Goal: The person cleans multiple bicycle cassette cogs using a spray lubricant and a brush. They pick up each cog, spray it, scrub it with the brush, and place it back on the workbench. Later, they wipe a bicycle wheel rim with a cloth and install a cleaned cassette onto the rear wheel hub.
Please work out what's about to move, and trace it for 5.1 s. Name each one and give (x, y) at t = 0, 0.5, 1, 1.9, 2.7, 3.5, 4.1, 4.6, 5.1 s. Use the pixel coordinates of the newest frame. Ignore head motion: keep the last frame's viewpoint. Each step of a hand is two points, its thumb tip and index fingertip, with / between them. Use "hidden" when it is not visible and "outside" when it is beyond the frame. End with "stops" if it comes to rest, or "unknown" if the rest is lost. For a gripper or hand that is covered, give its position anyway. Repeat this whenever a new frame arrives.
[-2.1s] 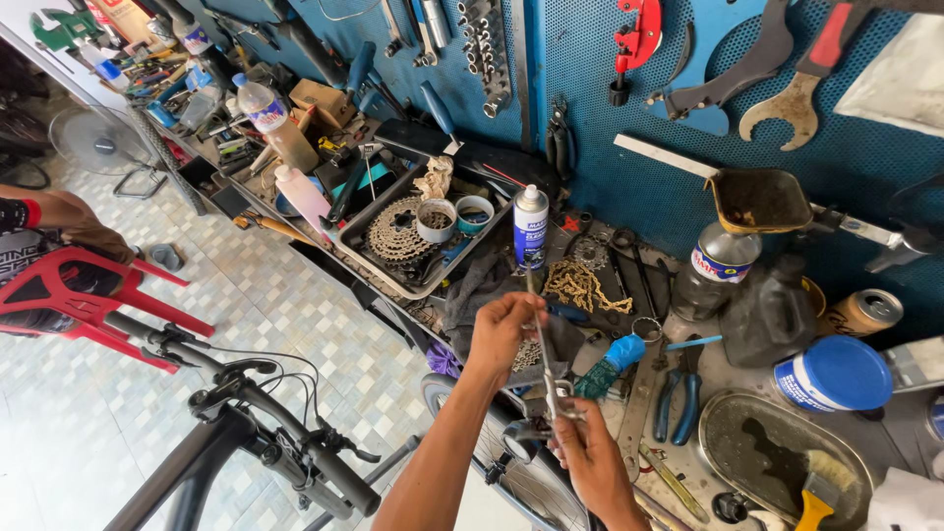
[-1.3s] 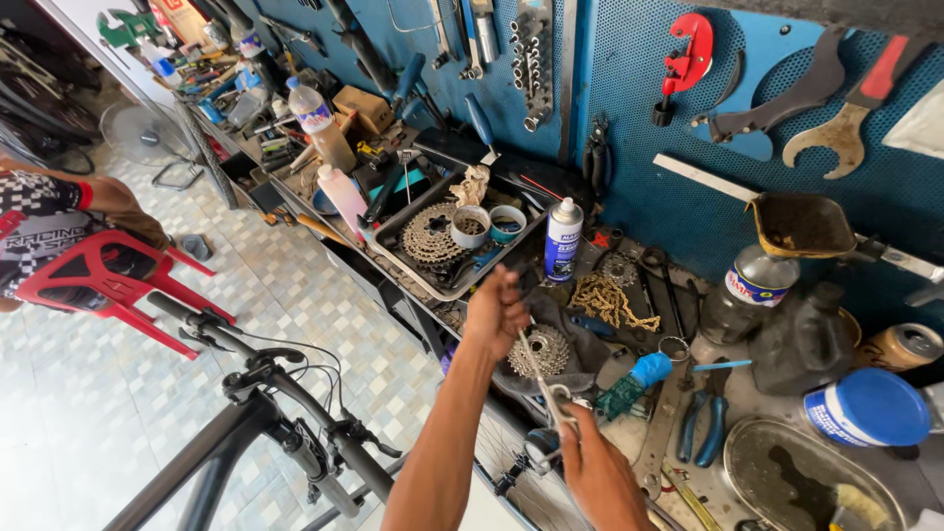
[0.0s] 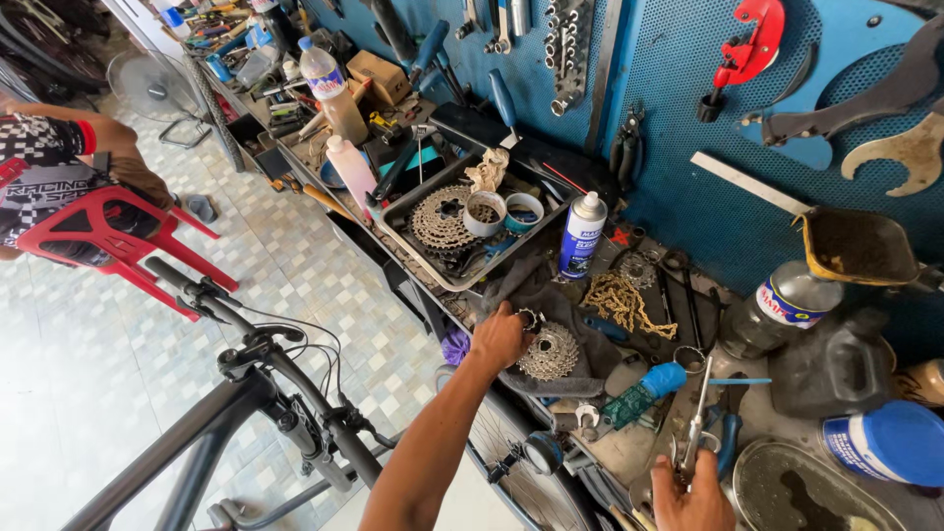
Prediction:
metal air blow gun with hose: (690, 447) (665, 453) (611, 436) outside outside outside outside outside outside
black cassette lockring: (527, 319) (530, 321) (484, 388) outside outside outside outside outside outside
left hand: (529, 340)/(526, 324) (525, 339)/(517, 327) (471, 372)/(488, 382) outside outside outside outside outside outside
right hand: (661, 464)/(680, 457) (639, 476)/(655, 455) (598, 452)/(608, 432) outside outside outside outside outside outside

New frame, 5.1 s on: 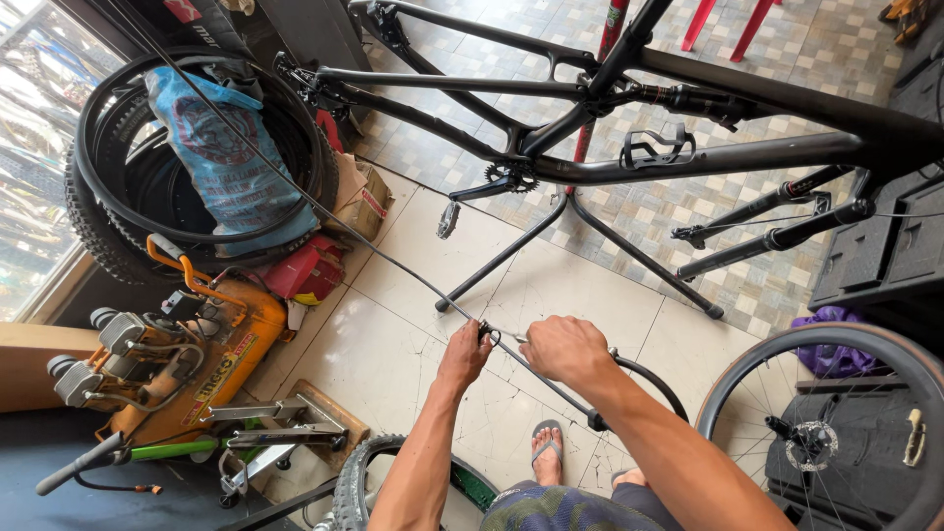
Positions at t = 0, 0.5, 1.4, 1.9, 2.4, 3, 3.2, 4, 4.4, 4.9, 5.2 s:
metal air blow gun with hose: (525, 341) (533, 342) (535, 343) (542, 332) (568, 350) (794, 470) outside outside outside outside outside
black cassette lockring: (488, 333) (479, 331) (479, 329) (495, 322) (514, 323) (704, 379) (900, 501) outside outside outside outside
left hand: (487, 335)/(479, 334) (485, 332)/(477, 339) (485, 338)/(476, 332) (493, 320)/(493, 319) (510, 323)/(522, 328) (700, 377)/(704, 385) (888, 485)/(890, 494) outside outside outside outside
right hand: (524, 352)/(542, 357) (532, 351)/(554, 355) (531, 355)/(544, 353) (540, 343)/(554, 348) (566, 364)/(578, 365) (788, 483)/(790, 489) outside outside outside outside outside

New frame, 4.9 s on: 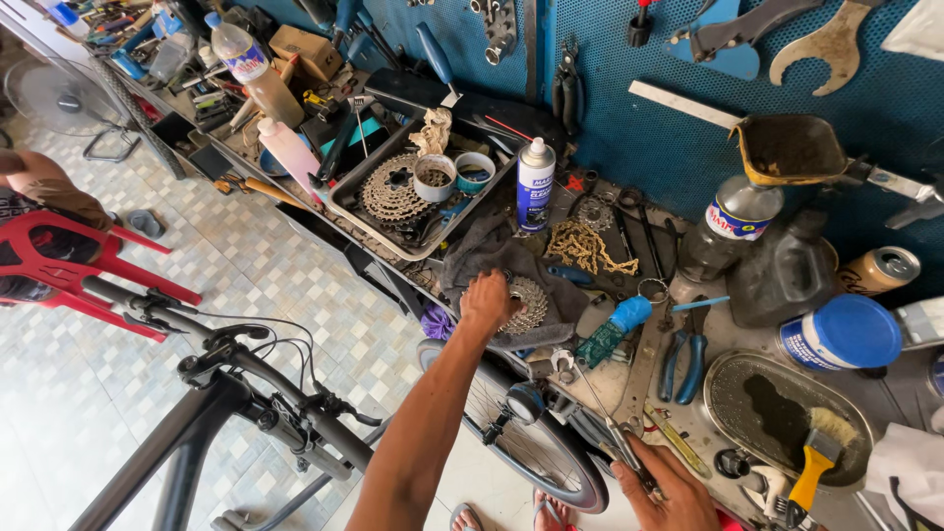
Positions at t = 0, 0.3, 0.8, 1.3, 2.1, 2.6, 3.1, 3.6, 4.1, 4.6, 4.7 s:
metal air blow gun with hose: (622, 447) (623, 449) (626, 452) (615, 424) (372, 510) outside outside outside outside outside outside
small silver cassette cog: hidden hidden (523, 298) (520, 298) outside outside outside outside outside outside outside
left hand: (525, 311)/(494, 278) (524, 314)/(504, 286) (526, 326)/(519, 287) (530, 304)/(517, 300) outside outside outside outside outside outside outside
right hand: (621, 469)/(627, 440) (623, 471)/(624, 438) (627, 473)/(629, 441) (603, 434)/(612, 407) outside outside outside outside outside outside outside

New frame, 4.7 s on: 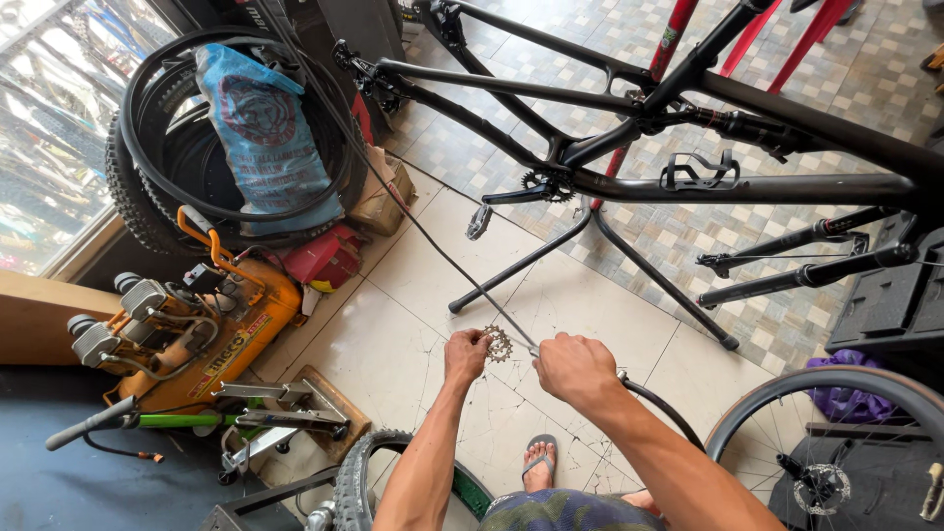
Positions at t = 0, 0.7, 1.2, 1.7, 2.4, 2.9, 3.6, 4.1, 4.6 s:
metal air blow gun with hose: (537, 353) (555, 334) (564, 317) (572, 344) (583, 364) (572, 336) (587, 351) (673, 374) outside
small silver cassette cog: (496, 344) (511, 338) (558, 325) (556, 341) (517, 307) (522, 314) (531, 321) (607, 351) outside
left hand: (490, 334)/(486, 336) (504, 329)/(502, 329) (549, 326)/(556, 322) (550, 331)/(554, 337) (514, 307)/(513, 312) (518, 314)/(516, 316) (528, 319)/(526, 319) (606, 350)/(601, 352) outside
right hand: (536, 368)/(556, 374) (547, 342)/(565, 346) (561, 329)/(571, 325) (585, 350)/(573, 331) (575, 372)/(587, 360) (571, 354)/(586, 350) (584, 361)/(601, 364) (674, 389)/(686, 402) outside

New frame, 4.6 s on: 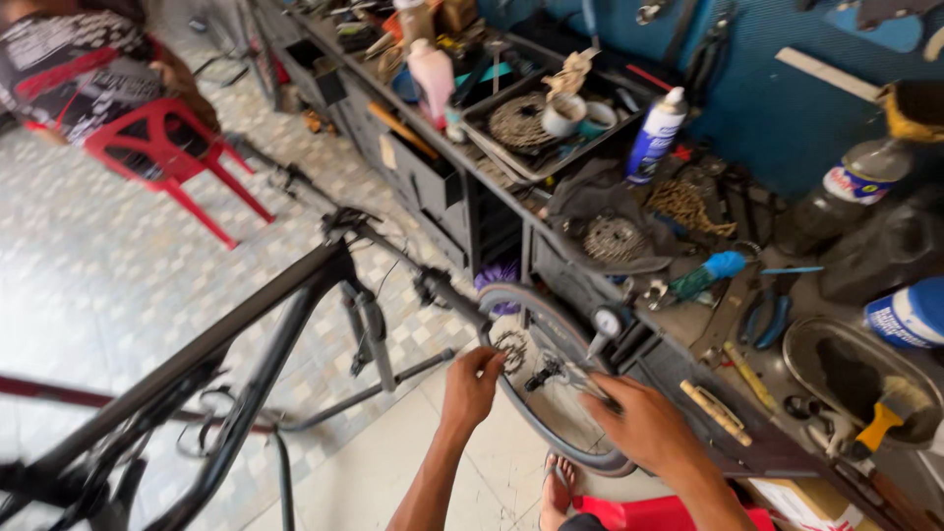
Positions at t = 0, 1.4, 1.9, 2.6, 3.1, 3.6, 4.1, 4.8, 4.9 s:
metal air blow gun with hose: (593, 389) (717, 354) (718, 355) (677, 328) (481, 384) outside outside outside outside
small silver cassette cog: (509, 351) (573, 215) (573, 215) (573, 215) hidden hidden hidden hidden hidden
medium silver cassette cog: hidden hidden (611, 243) (574, 256) (415, 413) outside outside outside outside
left hand: (501, 355)/(499, 354) (622, 257)/(604, 226) (616, 268)/(611, 229) (559, 251)/(566, 253) (393, 416)/(395, 414) outside outside outside outside
right hand: (582, 397)/(591, 375) (711, 359)/(722, 350) (711, 358)/(722, 354) (671, 341)/(683, 322) (475, 408)/(479, 370) outside outside outside outside

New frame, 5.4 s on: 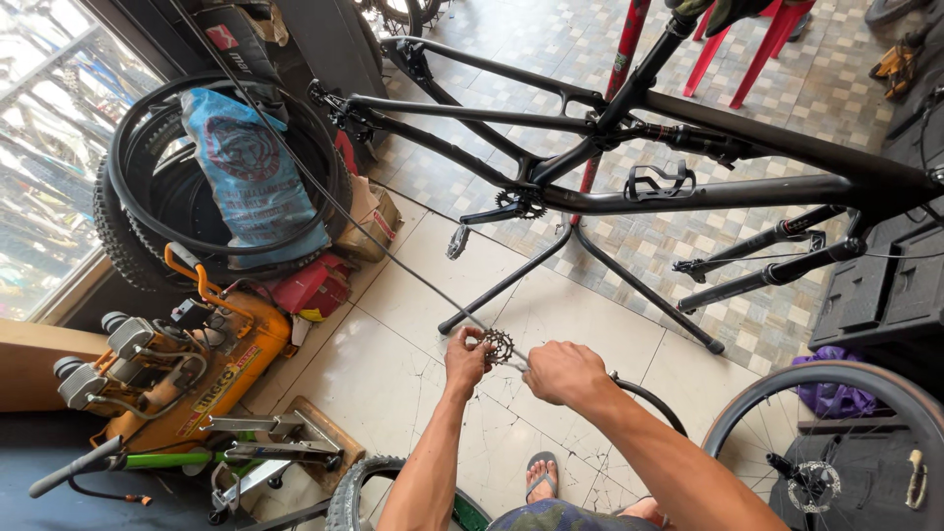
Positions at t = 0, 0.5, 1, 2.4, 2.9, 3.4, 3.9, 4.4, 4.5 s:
metal air blow gun with hose: (528, 364) (545, 359) (587, 319) (568, 366) (555, 348) (577, 338) (678, 393) outside outside
medium silver cassette cog: (497, 347) (498, 341) (549, 324) (512, 310) (521, 318) (529, 319) (607, 353) outside outside
left hand: (487, 342)/(483, 336) (487, 334)/(482, 328) (550, 339)/(556, 332) (508, 313)/(507, 314) (515, 321)/(515, 321) (526, 322)/(523, 322) (601, 354)/(597, 353) outside outside
right hand: (530, 379)/(546, 382) (542, 364)/(556, 368) (563, 318)/(566, 326) (567, 369)/(585, 371) (554, 355)/(572, 358) (576, 348)/(594, 354) (672, 397)/(683, 409) outside outside

